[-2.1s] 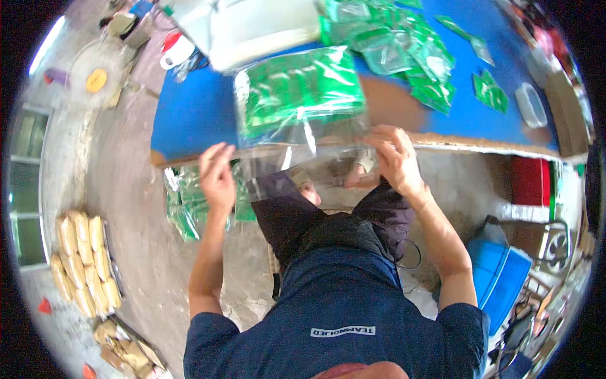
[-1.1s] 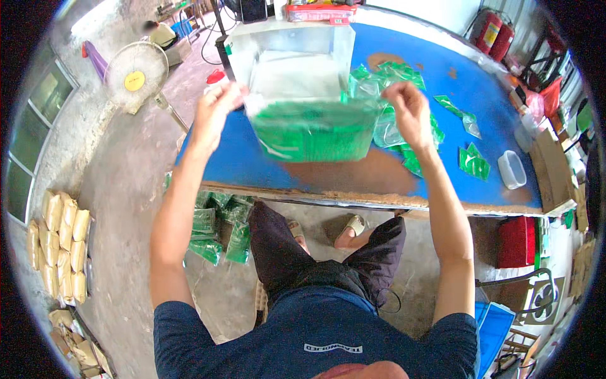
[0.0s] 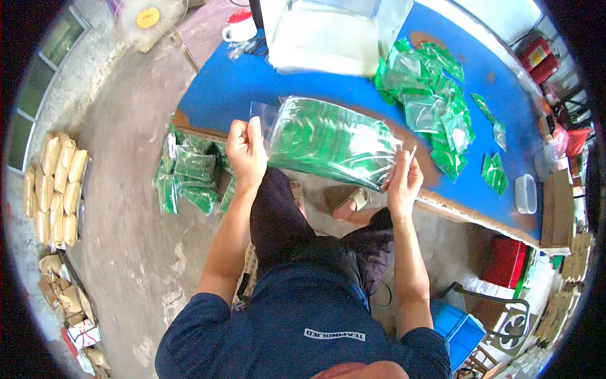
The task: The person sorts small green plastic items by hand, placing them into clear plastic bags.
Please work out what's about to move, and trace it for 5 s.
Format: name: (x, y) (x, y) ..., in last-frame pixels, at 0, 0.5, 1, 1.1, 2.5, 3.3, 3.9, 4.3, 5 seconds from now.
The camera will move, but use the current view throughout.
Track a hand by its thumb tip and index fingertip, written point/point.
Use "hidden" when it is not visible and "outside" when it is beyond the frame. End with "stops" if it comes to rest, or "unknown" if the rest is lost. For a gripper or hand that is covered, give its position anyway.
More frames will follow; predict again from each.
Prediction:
clear bag filled with green packets: (331, 142) (328, 147) (340, 156) (333, 161) (193, 173) (192, 200) stops
stack of green-topped clear packets: hidden hidden hidden hidden hidden (375, 124) (308, 158) (313, 154) (346, 202)
green-topped clear packet: hidden hidden hidden hidden hidden hidden (369, 117) (378, 141) hidden
left hand: (254, 121)/(252, 137) (264, 137)/(261, 154) (259, 137)/(242, 124) (302, 152)/(259, 122) (185, 196)/(204, 193) (324, 178)/(331, 185) (306, 170)/(307, 164) (312, 169)/(313, 164) (334, 214)/(336, 207)
right hand: (406, 152)/(397, 166) (392, 166)/(393, 177) (338, 144)/(360, 126) (341, 150)/(363, 127) (433, 144)/(451, 128) (389, 123)/(412, 108) (360, 148)/(378, 118) (388, 162)/(394, 146) (344, 191)/(350, 166)

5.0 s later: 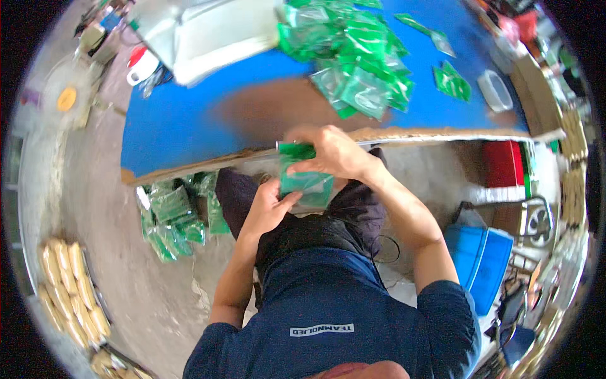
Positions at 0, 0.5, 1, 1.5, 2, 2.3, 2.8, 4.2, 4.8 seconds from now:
stack of green-topped clear packets: (305, 176) (289, 154) (275, 161) (287, 152) (265, 151) (249, 155) (250, 160) (267, 164) (264, 159)
green-topped clear packet: (333, 87) (327, 118) hidden hidden hidden hidden hidden hidden hidden
green-topped clear packet: hidden (369, 81) (317, 123) hidden hidden hidden hidden hidden hidden
green-topped clear packet: hidden hidden (361, 92) (312, 104) hidden hidden hidden hidden hidden
green-topped clear packet: hidden hidden hidden (361, 83) (290, 126) hidden hidden hidden hidden
green-topped clear packet: hidden hidden hidden hidden (340, 84) (303, 102) (285, 101) hidden hidden
left hand: (301, 193)/(300, 185) (293, 170)/(294, 161) (281, 180)/(282, 165) (289, 170)/(288, 159) (273, 170)/(268, 156) (254, 179)/(250, 161) (253, 184)/(252, 167) (265, 190)/(267, 171) (265, 190)/(266, 168)
right hand: (295, 168)/(292, 140) (331, 157)/(332, 127) (335, 144)/(336, 133) (324, 155)/(323, 131) (305, 110)/(313, 95) (296, 129)/(308, 116) (284, 133)/(289, 113) (334, 116)/(354, 81) (316, 114)/(339, 93)

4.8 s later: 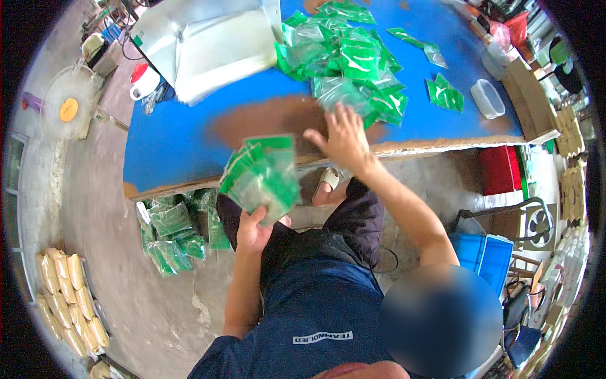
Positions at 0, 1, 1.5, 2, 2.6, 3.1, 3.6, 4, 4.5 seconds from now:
stack of green-topped clear packets: (260, 177) (259, 158) (259, 174) (261, 171) (271, 199) (251, 184) (219, 184) (234, 189) (238, 185)
green-topped clear packet: (339, 95) (266, 131) hidden hidden hidden hidden hidden hidden hidden
green-topped clear packet: (389, 107) (389, 107) (389, 107) (389, 107) (324, 152) hidden hidden hidden hidden
green-topped clear packet: hidden hidden hidden hidden hidden hidden hidden (318, 96) (272, 133)
left hand: (262, 207)/(263, 186) (262, 183)/(273, 169) (263, 198)/(268, 183) (256, 203)/(266, 185) (283, 223)/(276, 179) (252, 216)/(253, 189) (224, 214)/(234, 191) (233, 219)/(235, 199) (239, 207)/(238, 187)
right hand: (310, 131)/(332, 110) (282, 138)/(291, 132) (324, 95)/(348, 66) (299, 156)/(293, 150) (337, 153)/(331, 145) (346, 78)/(350, 63) (348, 26)/(342, 29) (358, 47)/(359, 47) (281, 170)/(279, 139)

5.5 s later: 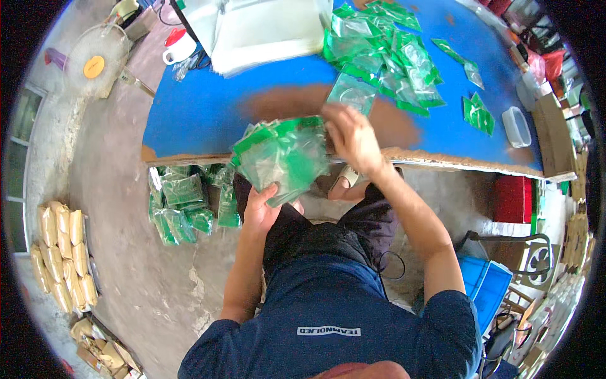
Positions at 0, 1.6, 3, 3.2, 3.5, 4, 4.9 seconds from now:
stack of green-topped clear packets: (276, 159) (276, 161) (270, 167) (265, 168) (275, 172) (252, 174) (289, 163)
green-topped clear packet: hidden (357, 109) (295, 145) (295, 151) (314, 144) hidden hidden
green-topped clear packet: hidden (390, 95) (390, 95) (390, 95) (390, 95) (390, 95) (326, 156)
left hand: (273, 185)/(274, 165) (266, 191)/(277, 172) (268, 195)/(269, 171) (258, 198)/(266, 175) (263, 201)/(277, 177) (244, 199)/(255, 182) (275, 184)/(286, 173)
right hand: (329, 129)/(328, 111) (358, 137)/(353, 125) (308, 167)/(297, 152) (342, 115)/(354, 93) (322, 157)/(319, 158) (420, 178)/(412, 178) (347, 46)/(350, 25)

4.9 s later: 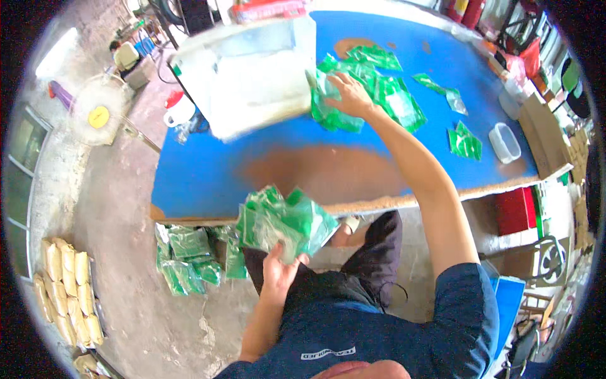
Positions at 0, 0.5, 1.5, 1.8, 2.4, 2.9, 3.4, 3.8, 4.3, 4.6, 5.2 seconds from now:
stack of green-topped clear packets: (284, 223) (271, 228) (264, 225) (267, 225) (262, 229) (266, 227) (270, 225) (283, 215) (270, 223) (269, 214) (270, 193)
green-topped clear packet: (336, 112) (305, 132) (317, 174) (282, 221) hidden hidden hidden hidden hidden hidden hidden
green-topped clear packet: hidden (323, 120) (304, 132) (304, 132) (292, 198) hidden hidden hidden hidden hidden hidden
green-topped clear packet: hidden hidden hidden hidden hidden hidden (368, 147) (302, 197) hidden hidden hidden
green-topped clear packet: hidden hidden hidden hidden hidden hidden (357, 137) (353, 152) (321, 191) (286, 200) hidden
green-topped clear packet: hidden hidden hidden hidden hidden hidden hidden (346, 161) (346, 161) (346, 161) (298, 180)
left hand: (273, 243)/(282, 231) (272, 258)/(277, 235) (264, 253)/(266, 232) (267, 259)/(269, 235) (261, 262)/(266, 239) (256, 259)/(265, 237) (263, 251)/(272, 235) (272, 248)/(281, 232) (257, 262)/(272, 235) (256, 246)/(267, 229) (257, 228)/(263, 207)
right hand: (324, 103)/(324, 81) (315, 147)/(336, 122) (326, 214)/(320, 185) (296, 204)/(297, 200) (301, 205)/(298, 198) (386, 115)/(377, 102) (355, 169)/(362, 153) (338, 185)/(346, 158) (326, 202)/(324, 181) (309, 192)/(315, 175) (375, 155)/(379, 141)

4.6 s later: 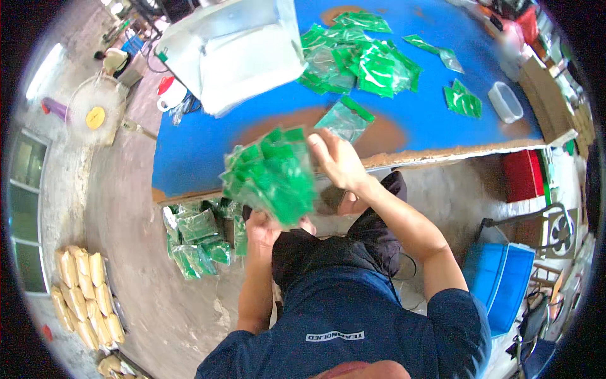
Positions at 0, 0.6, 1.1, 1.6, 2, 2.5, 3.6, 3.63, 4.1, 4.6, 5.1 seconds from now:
stack of green-topped clear packets: (271, 177) (271, 157) (304, 125) (300, 112) (306, 117) (303, 117) (278, 162) (276, 165) (283, 179) (305, 179) (316, 177)
green-topped clear packet: (345, 120) (297, 140) hidden hidden hidden hidden hidden hidden hidden hidden hidden
left hand: (260, 211)/(271, 195) (260, 193)/(265, 172) (304, 152)/(282, 108) (310, 143)/(279, 97) (311, 140)/(276, 99) (299, 148)/(291, 124) (265, 169)/(272, 145) (261, 163)/(271, 144) (267, 171)/(276, 155) (296, 204)/(291, 160) (298, 177)/(279, 138)
right hand: (308, 152)/(314, 135) (375, 114)/(379, 100) (315, 156)/(332, 98) (307, 146)/(323, 97) (307, 141)/(322, 98) (323, 129)/(329, 102) (323, 176)/(316, 129) (321, 182)/(314, 132) (327, 186)/(316, 155) (333, 142)/(327, 152) (309, 175)/(310, 157)

